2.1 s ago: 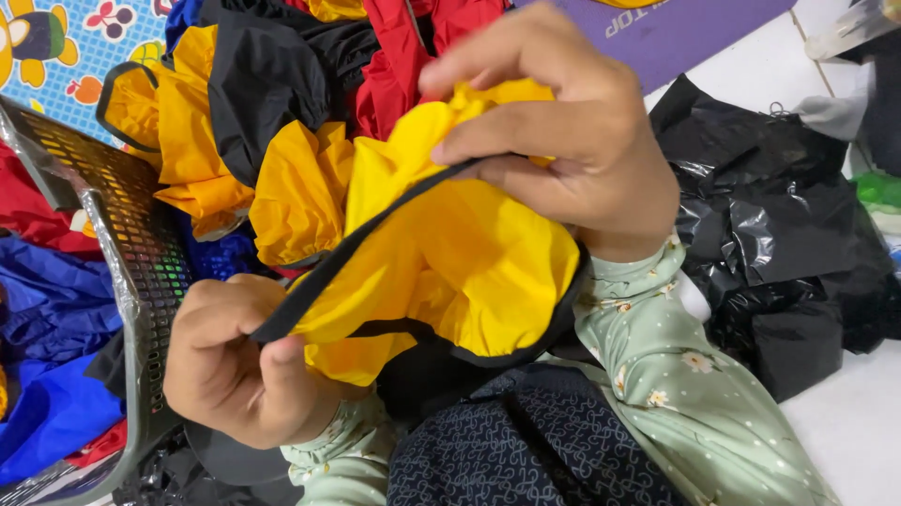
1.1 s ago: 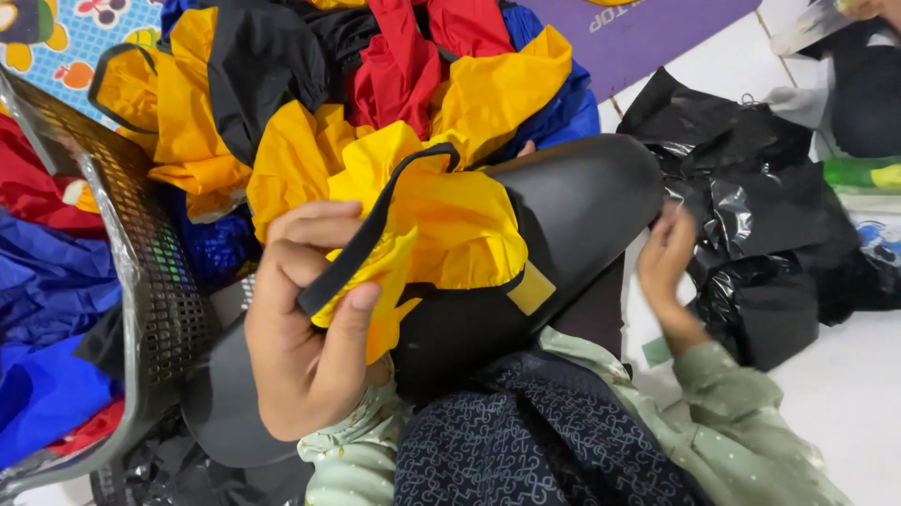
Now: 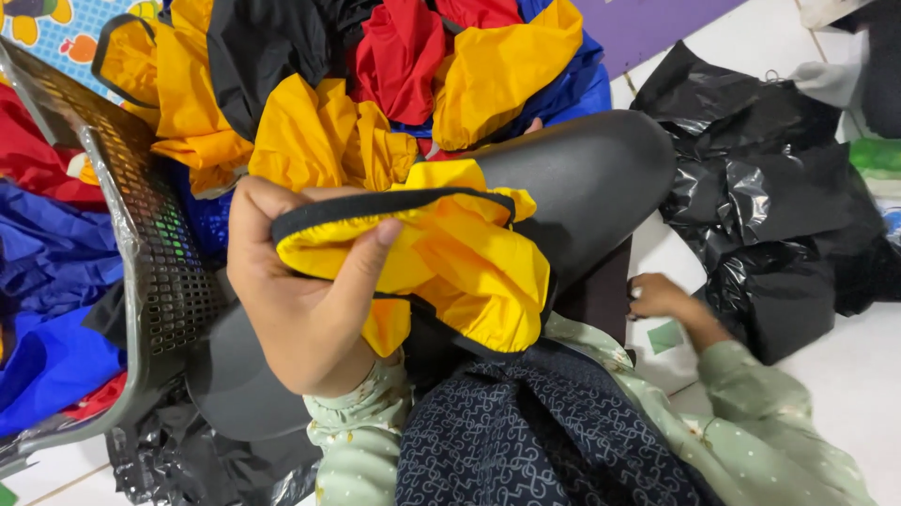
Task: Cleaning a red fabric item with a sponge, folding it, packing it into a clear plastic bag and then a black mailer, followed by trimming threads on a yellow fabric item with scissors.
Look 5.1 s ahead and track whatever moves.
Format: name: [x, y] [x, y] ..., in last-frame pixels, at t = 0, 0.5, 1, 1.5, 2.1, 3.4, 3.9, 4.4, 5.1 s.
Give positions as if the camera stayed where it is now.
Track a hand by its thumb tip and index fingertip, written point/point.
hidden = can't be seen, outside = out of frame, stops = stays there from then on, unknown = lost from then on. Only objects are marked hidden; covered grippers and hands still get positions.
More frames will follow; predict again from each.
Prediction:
yellow fabric cover with black elastic trim: [443, 253] [403, 248] [363, 217] [431, 166] [382, 172] [351, 178] [355, 182] [350, 184] [330, 190]
black-handled scissors: [632, 292] [666, 114] [424, 126] outside [544, 97] [472, 156] [462, 161] [444, 174] [433, 175]
left hand: [392, 220]/[313, 237] [363, 186]/[294, 212] [313, 158]/[249, 187] [329, 187]/[305, 154] [364, 187]/[356, 117] [355, 176]/[323, 105] [345, 178]/[318, 109] [332, 182]/[310, 117] [328, 195]/[314, 122]
right hand: [632, 312]/[635, 296] [659, 141]/[674, 98] [417, 154]/[394, 123] [544, 32]/outside [527, 106]/[483, 68] [491, 154]/[455, 125] [472, 190]/[452, 133] [452, 189]/[446, 150] [436, 202]/[445, 150]

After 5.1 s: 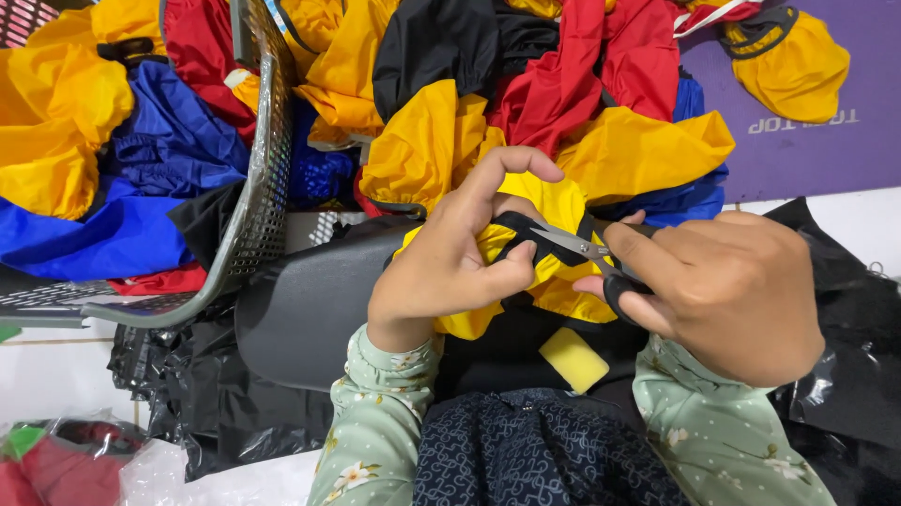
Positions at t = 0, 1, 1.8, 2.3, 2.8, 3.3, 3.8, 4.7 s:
yellow fabric cover with black elastic trim: [535, 246] [538, 248] [548, 243] [550, 229] [559, 223] [567, 221] [563, 228] [598, 202]
black-handled scissors: [600, 257] [596, 263] [619, 214] [653, 242] [648, 261] [646, 260] [614, 263] [843, 193]
left hand: [527, 248]/[556, 182] [526, 254]/[558, 188] [543, 239]/[546, 180] [562, 256]/[560, 229] [559, 262]/[565, 241] [564, 261]/[567, 242] [559, 278]/[565, 245] [504, 254]/[521, 222]
right hand: [589, 281]/[626, 241] [577, 286]/[634, 263] [564, 254]/[567, 179] [606, 268]/[620, 211] [631, 311]/[642, 241] [656, 261]/[643, 240] [605, 256]/[616, 246] [779, 187]/[774, 173]

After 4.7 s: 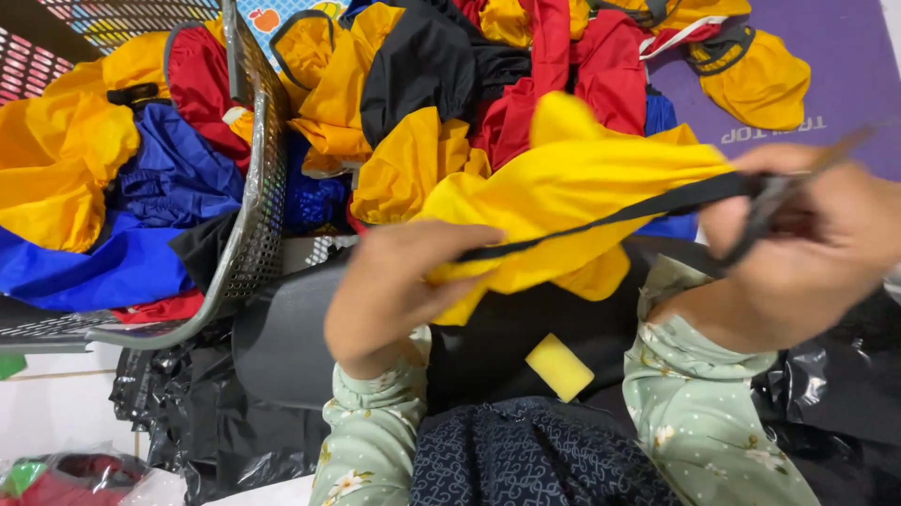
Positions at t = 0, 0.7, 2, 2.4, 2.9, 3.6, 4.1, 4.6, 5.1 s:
yellow fabric cover with black elastic trim: [563, 211] [535, 253] [544, 248] [531, 260] [576, 151] [508, 217] [500, 211] [478, 215] [478, 216]
black-handled scissors: [781, 190] [617, 225] [806, 170] [713, 220] [858, 266] [667, 250] [628, 228] [632, 256] [582, 260]
left hand: [479, 263]/[492, 232] [527, 265]/[508, 216] [397, 219]/[409, 201] [504, 219]/[504, 206] [394, 207]/[410, 192] [490, 251]/[511, 176] [504, 253]/[519, 215] [520, 258]/[508, 269] [519, 270]/[507, 282]
right hand: [726, 189]/[720, 176] [602, 227]/[599, 213] [758, 181]/[768, 162] [630, 267]/[667, 193] [820, 214]/[829, 224] [605, 271]/[625, 204] [574, 235]/[601, 236] [589, 314]/[632, 221] [553, 289]/[599, 236]

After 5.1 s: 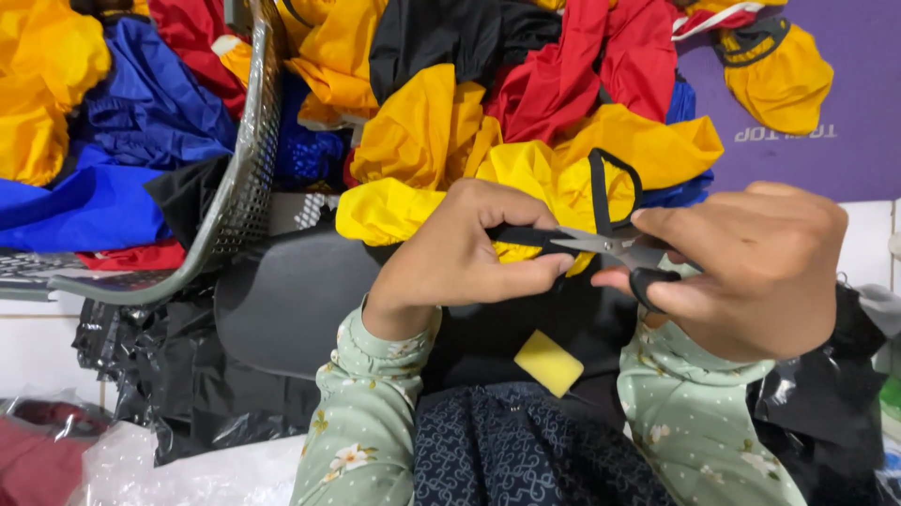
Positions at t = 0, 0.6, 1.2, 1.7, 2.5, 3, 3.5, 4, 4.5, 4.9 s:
yellow fabric cover with black elastic trim: [528, 194] [525, 187] [528, 187] [527, 188] [582, 154] [549, 157] [589, 163] [565, 203] [575, 208] [582, 209]
black-handled scissors: [626, 253] [627, 263] [615, 264] [600, 264] [803, 185] [639, 200] [863, 224] [702, 230] [751, 199] [752, 264]
left hand: [569, 260]/[551, 271] [561, 262]/[542, 270] [556, 262]/[535, 270] [548, 263]/[532, 271] [491, 162]/[500, 149] [562, 189]/[574, 176] [505, 184]/[532, 162] [506, 211]/[553, 181] [515, 200]/[528, 189] [542, 221]/[539, 233]
right hand: [592, 280]/[649, 229] [601, 294]/[654, 233] [590, 283]/[649, 254] [575, 279]/[637, 258] [762, 154]/[773, 145] [620, 183]/[623, 184] [742, 272]/[818, 202] [653, 248]/[644, 233] [699, 220]/[685, 214] [695, 280]/[701, 253]

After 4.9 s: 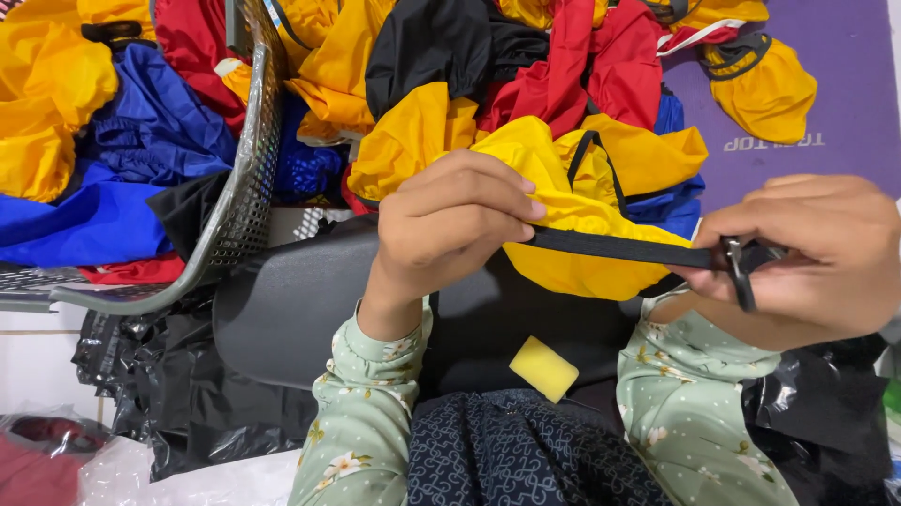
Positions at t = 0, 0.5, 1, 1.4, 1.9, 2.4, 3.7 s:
yellow fabric cover with black elastic trim: [570, 211] [587, 210] [522, 214] [522, 200] [511, 171] [513, 165] [524, 164]
black-handled scissors: [736, 261] [802, 279] [620, 223] [608, 201] [621, 228] [619, 222] [622, 217]
left hand: [530, 219]/[528, 232] [488, 170]/[491, 204] [513, 180]/[491, 220] [540, 178]/[563, 155] [557, 192]/[543, 194] [565, 206]/[557, 200] [571, 204]/[563, 203]
right hand: [683, 279]/[688, 253] [751, 292]/[771, 302] [561, 282]/[588, 206] [548, 231]/[593, 177] [560, 275]/[648, 201] [570, 252]/[653, 204] [569, 236]/[645, 207]

